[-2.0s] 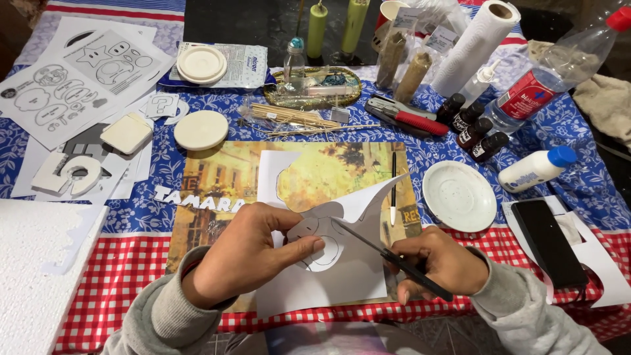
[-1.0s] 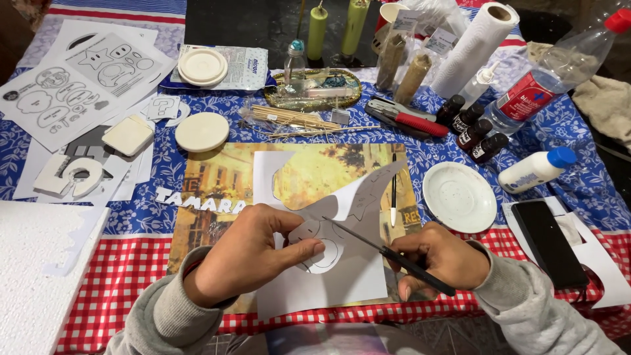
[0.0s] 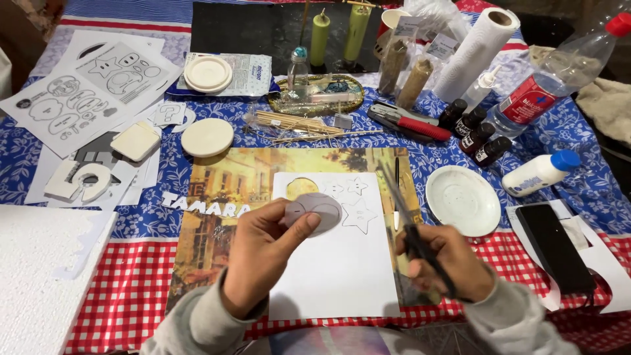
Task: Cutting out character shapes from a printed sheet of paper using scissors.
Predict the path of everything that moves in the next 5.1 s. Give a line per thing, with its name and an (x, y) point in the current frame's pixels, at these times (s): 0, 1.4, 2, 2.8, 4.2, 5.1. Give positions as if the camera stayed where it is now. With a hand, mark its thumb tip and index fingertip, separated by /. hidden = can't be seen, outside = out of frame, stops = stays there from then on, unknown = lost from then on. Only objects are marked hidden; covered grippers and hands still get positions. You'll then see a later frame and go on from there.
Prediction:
black-handled scissors: (412, 233) (409, 241) (425, 241) (429, 217) (365, 286) (363, 286)
white paper sheet with star drawings: (333, 247) (333, 247) (342, 244) (349, 151) (379, 140) (378, 141)
paper mushroom cutout: (314, 212) hidden hidden (223, 194) stops
left hand: (318, 225)/(319, 218) (251, 183)/(240, 159) (334, 200)/(335, 175) (315, 234)/(308, 218) (298, 238)/(295, 222) (307, 245)/(303, 230)
right hand: (415, 269)/(402, 256) (393, 265)/(388, 255) (408, 262)/(405, 253) (376, 232)/(377, 224) (371, 325)/(358, 310) (364, 324)/(355, 313)

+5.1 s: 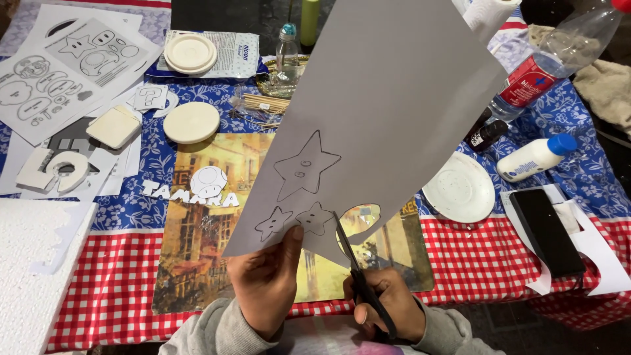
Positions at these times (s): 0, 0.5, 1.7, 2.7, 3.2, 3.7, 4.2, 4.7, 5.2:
black-handled scissors: (358, 274) (357, 275) (361, 276) (360, 277) (359, 278) (362, 279) (361, 289) (361, 290) (360, 284)
white paper sheet with star drawings: (375, 123) (373, 125) (397, 142) (398, 163) (393, 161) (387, 142) (386, 121) (388, 120) (387, 136)
left hand: (300, 235)/(296, 219) (299, 235)/(295, 221) (296, 229)/(300, 218) (294, 230)/(294, 230) (297, 232)/(300, 228) (302, 236)/(306, 223) (324, 242)/(325, 232) (323, 242)/(323, 229) (311, 239)/(311, 224)
right hand: (359, 313)/(350, 301) (357, 317)/(350, 303) (370, 317)/(363, 307) (367, 318)/(367, 314) (367, 318)/(366, 314) (369, 317)/(360, 313) (361, 314)/(355, 311) (358, 314)/(349, 299) (358, 313)/(353, 300)

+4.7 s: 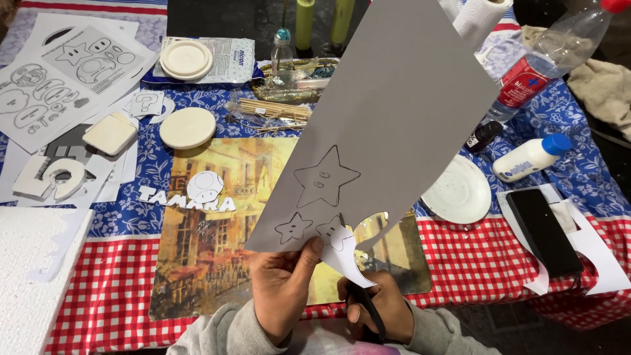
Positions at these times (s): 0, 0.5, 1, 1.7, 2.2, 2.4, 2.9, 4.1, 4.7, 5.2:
black-handled scissors: (357, 292) (356, 286) (357, 280) (353, 279) (355, 279) (351, 281) (354, 282) (370, 267) (367, 269) (359, 279)
white paper sheet with star drawings: (380, 123) (379, 138) (407, 181) (359, 182) (333, 197) (330, 205) (337, 218) (332, 232) (335, 231) (349, 217)
left hand: (318, 245)/(318, 232) (305, 242)/(305, 227) (293, 226)/(297, 220) (293, 228)/(296, 215) (292, 226)/(298, 216) (295, 219)/(294, 192) (296, 213)/(310, 192) (314, 207)/(328, 197) (315, 206)/(330, 194) (305, 212)/(324, 201)
right hand: (354, 316)/(346, 302) (353, 315)/(349, 302) (364, 319)/(352, 312) (362, 317)/(349, 308) (361, 318)/(347, 306) (363, 319)/(353, 312) (366, 319)/(354, 310) (377, 305)/(378, 294) (369, 296)/(371, 294) (374, 313)/(361, 310)

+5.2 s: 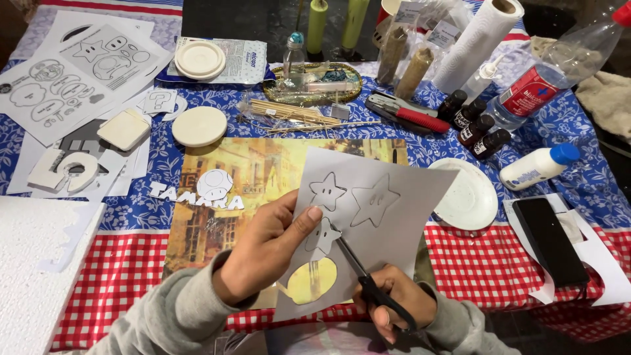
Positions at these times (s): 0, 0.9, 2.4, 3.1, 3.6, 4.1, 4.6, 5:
black-handled scissors: (367, 281) (358, 282) (379, 275) (398, 266) (388, 235) (362, 267) (369, 265) (377, 266)
white paper sheet with star drawings: (360, 219) (358, 212) (348, 242) (340, 257) (345, 190) (346, 201) (343, 204) (343, 206)
left hand: (317, 213)/(336, 202) (318, 217)/(335, 201) (330, 223)/(350, 215) (343, 219)/(327, 231) (345, 286)/(334, 265) (321, 206)/(321, 212) (318, 208)/(321, 206) (323, 209)/(322, 219)
right hand: (382, 315)/(368, 312) (367, 320)/(355, 314) (383, 311)/(383, 301) (412, 305)/(409, 291) (375, 276)/(373, 265) (363, 307)/(351, 295) (375, 307)/(362, 295) (384, 305)/(367, 290)

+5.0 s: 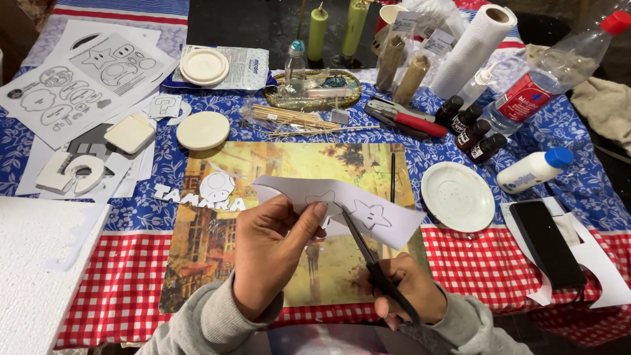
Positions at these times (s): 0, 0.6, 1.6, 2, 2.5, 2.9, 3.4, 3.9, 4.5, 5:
black-handled scissors: (375, 267) (387, 264) (388, 263) (386, 262) (387, 264) (375, 266) (365, 266) (369, 264) (375, 270) (453, 312)
white paper sheet with star drawings: (340, 207) (338, 205) (336, 205) (337, 205) (342, 209) (346, 208) (348, 203) (349, 207) (339, 200) (316, 169)
left hand: (320, 209)/(319, 220) (326, 213)/(322, 218) (328, 212)/(326, 218) (328, 212)/(328, 218) (328, 204)/(326, 210) (331, 210)/(331, 219) (329, 207)/(331, 214) (330, 211)/(332, 213) (330, 210)/(336, 211) (262, 131)/(265, 115)
right hand: (381, 306)/(365, 292) (391, 291)/(381, 283) (393, 287)/(384, 282) (391, 287)/(383, 284) (392, 291)/(385, 289) (386, 304)/(373, 308) (368, 304)/(355, 295) (373, 302)/(359, 290) (387, 303)/(370, 298) outside/(431, 329)

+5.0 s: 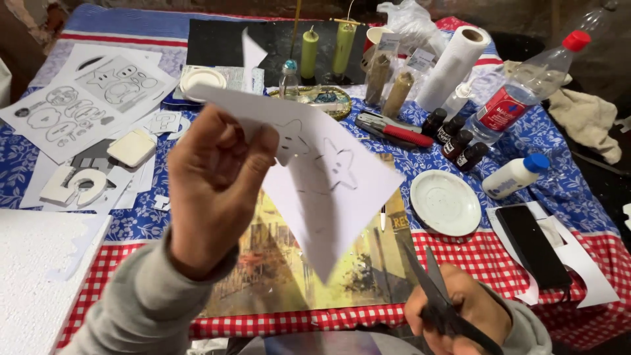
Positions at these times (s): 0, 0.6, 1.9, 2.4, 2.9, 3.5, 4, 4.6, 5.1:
black-handled scissors: (442, 308) (411, 287) (382, 265) (381, 262) (382, 260) (382, 260) (385, 269) (388, 272) (456, 336)
white paper sheet with star drawings: (311, 173) (338, 231) (324, 200) (323, 197) (322, 195) (323, 196) (327, 199) (326, 203) (329, 210)
left hand: (264, 140)/(266, 126) (359, 196)/(358, 196) (357, 213)/(352, 216) (357, 213)/(354, 216) (358, 214)/(354, 217) (358, 213)/(355, 217) (354, 211)/(354, 207) (361, 224)/(362, 223) (350, 222)/(351, 228)
right hand: (473, 347)/(422, 326) (434, 311)/(405, 323) (381, 290)/(370, 294) (381, 289)/(369, 292) (382, 288)/(368, 291) (383, 287)/(369, 290) (385, 296)/(372, 294) (391, 302)/(377, 300) outside

